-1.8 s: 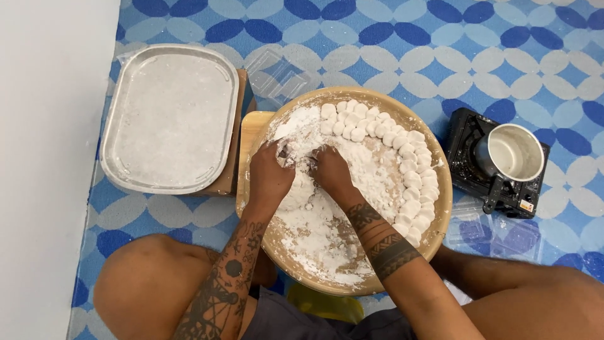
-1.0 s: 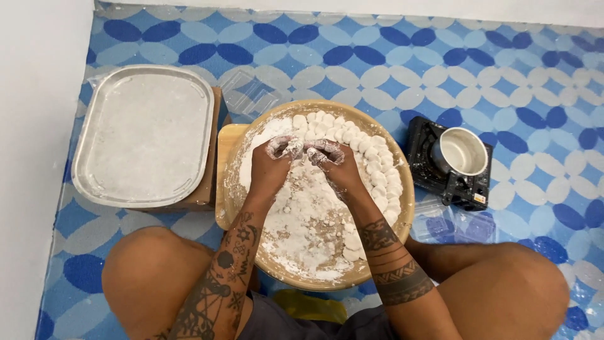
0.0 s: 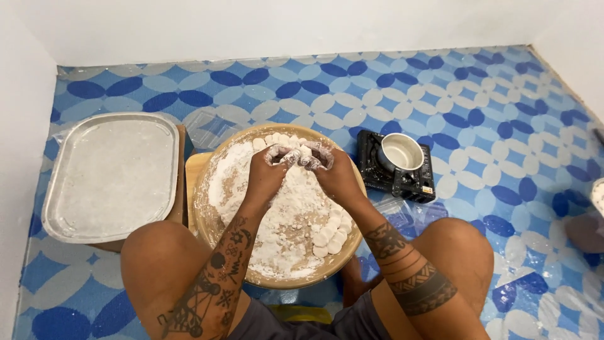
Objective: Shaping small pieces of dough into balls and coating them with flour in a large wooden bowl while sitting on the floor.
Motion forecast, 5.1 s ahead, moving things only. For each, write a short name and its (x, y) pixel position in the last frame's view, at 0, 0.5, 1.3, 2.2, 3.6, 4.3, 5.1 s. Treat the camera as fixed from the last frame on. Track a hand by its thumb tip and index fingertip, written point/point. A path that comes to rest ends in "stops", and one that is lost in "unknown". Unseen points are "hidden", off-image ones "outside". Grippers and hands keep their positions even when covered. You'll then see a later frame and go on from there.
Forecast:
small white dough ball: (302, 154) (312, 171) (296, 192) (297, 192) (292, 189) (293, 191) (289, 187)
left hand: (293, 163)/(290, 157) (306, 177)/(305, 174) (290, 208)/(286, 187) (299, 200)/(292, 186) (277, 197)/(287, 203) (266, 192)/(280, 197) (277, 195)/(288, 202)
right hand: (310, 160)/(309, 151) (316, 172)/(314, 171) (299, 195)/(296, 200) (309, 197)/(307, 189) (298, 184)/(290, 172) (296, 184)/(285, 176) (302, 182)/(288, 173)

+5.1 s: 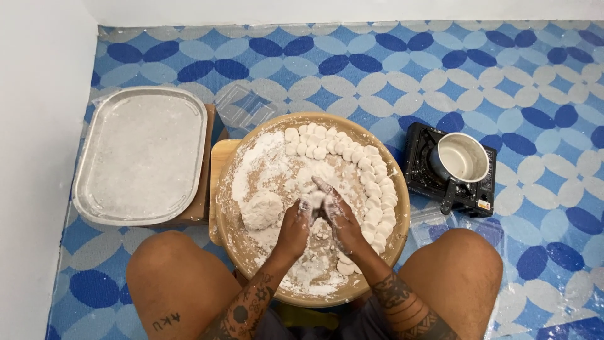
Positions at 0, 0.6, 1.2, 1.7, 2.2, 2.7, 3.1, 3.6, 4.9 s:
small white dough ball: (317, 198) (321, 202) (322, 199) (321, 204) (321, 203) (318, 204) (324, 200) (318, 203) (333, 198)
left hand: (301, 205)/(313, 212) (310, 209)/(319, 206) (301, 206)/(309, 204) (304, 215)/(312, 216) (306, 214)/(314, 213) (309, 216)/(316, 207) (305, 205)/(311, 203) (308, 204)/(312, 226) (292, 203)/(302, 205)
right hand: (332, 199)/(318, 183) (331, 203)/(325, 189) (325, 208)/(328, 182) (325, 204)/(317, 197) (333, 202)/(321, 193) (340, 197)/(321, 205) (343, 204)/(330, 194) (324, 211)/(318, 198) (342, 195)/(336, 184)

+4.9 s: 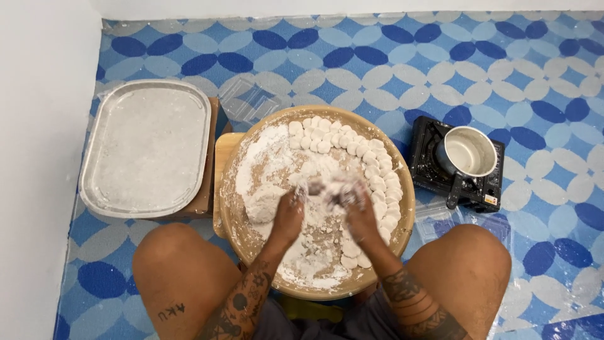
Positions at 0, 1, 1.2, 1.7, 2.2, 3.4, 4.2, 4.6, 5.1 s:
small white dough ball: (335, 192) (337, 192) (323, 188) (320, 193) (323, 196) (324, 197) (323, 194) stops
left hand: (294, 197)/(305, 199) (294, 193)/(298, 184) (304, 198)/(307, 188) (313, 200)/(311, 194) (312, 203)/(311, 199) (313, 197)/(324, 212) (305, 201)/(307, 195) (312, 214)/(318, 198) (299, 205)/(304, 196)
right hand: (344, 189)/(338, 178) (339, 198)/(337, 186) (339, 200)/(338, 189) (330, 198)/(329, 191) (340, 200)/(337, 192) (329, 201)/(321, 192) (331, 196)/(323, 180) (333, 201)/(325, 188) (336, 197)/(327, 178)

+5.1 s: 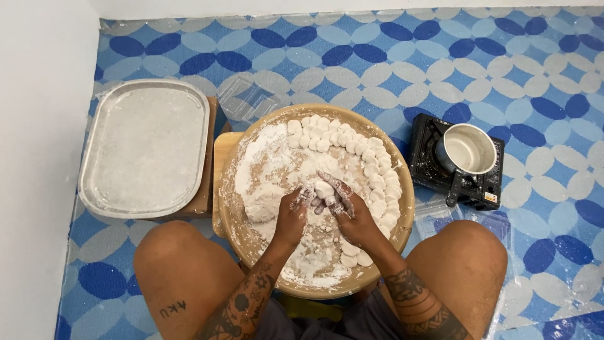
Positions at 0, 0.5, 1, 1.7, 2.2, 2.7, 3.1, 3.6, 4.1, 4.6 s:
small white dough ball: (323, 190) (328, 196) (326, 203) (325, 202) (328, 193) (326, 194) (320, 194) (322, 188) (319, 187) (316, 197)
left hand: (299, 204)/(304, 195) (295, 201)/(302, 201) (314, 216)/(318, 205) (309, 210)/(314, 207) (321, 212)/(320, 185) (322, 217)/(309, 182) (300, 213)/(310, 203) (300, 200)/(311, 200) (304, 192)/(309, 205) (300, 202)/(308, 206)
right hand: (335, 195)/(327, 177) (335, 196)/(331, 187) (335, 203)/(330, 203) (332, 201)/(324, 195) (343, 201)/(336, 202) (334, 196)/(327, 179) (334, 201)/(325, 189) (330, 188)/(321, 181) (326, 194)/(319, 175) (319, 200)/(315, 178)

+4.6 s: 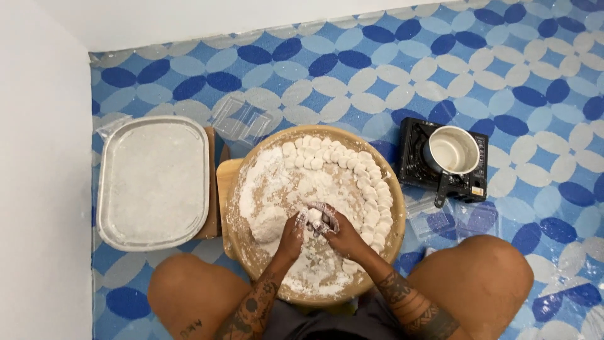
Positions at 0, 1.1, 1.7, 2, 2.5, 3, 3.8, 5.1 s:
small white dough ball: (314, 215) (320, 179) (323, 189) (327, 202) (335, 192) (334, 163) (335, 161) (325, 161)
left hand: (300, 219)/(308, 221) (310, 198)/(304, 185) (319, 193)/(325, 208) (328, 207)/(330, 210) (315, 207)/(326, 210) (290, 217)/(275, 200) (281, 232)/(271, 203) (274, 235)/(263, 215)
right hand: (317, 223)/(310, 202) (334, 180)/(324, 166) (333, 200)/(327, 181) (336, 211)/(330, 186) (343, 199)/(340, 183) (327, 170)/(329, 161) (332, 170)/(334, 160) (290, 223)/(288, 212)

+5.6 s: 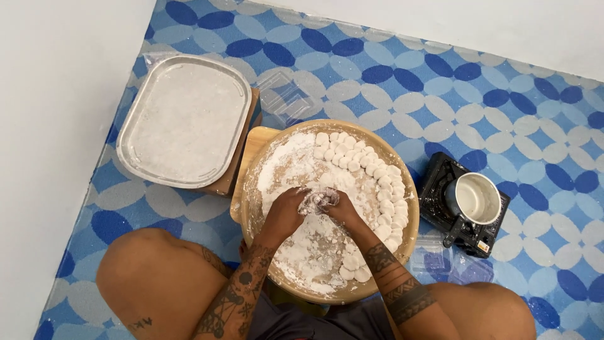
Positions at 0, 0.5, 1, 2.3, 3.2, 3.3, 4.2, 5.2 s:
small white dough piece: (318, 199) (332, 193) (368, 180) (358, 178) (363, 180) (361, 185) (358, 193) (356, 184)
left hand: (299, 214)/(309, 194) (318, 201)/(327, 188) (347, 193)/(363, 173) (350, 191)/(358, 168) (370, 183)/(367, 172) (367, 189)/(367, 175) (348, 208)/(358, 183) (335, 200)/(346, 193)
right hand: (322, 207)/(318, 197) (336, 195)/(334, 197) (371, 193)/(372, 181) (373, 181)/(368, 181) (364, 186)/(356, 177) (367, 201)/(365, 188) (361, 206)/(360, 196) (371, 189)/(363, 183)

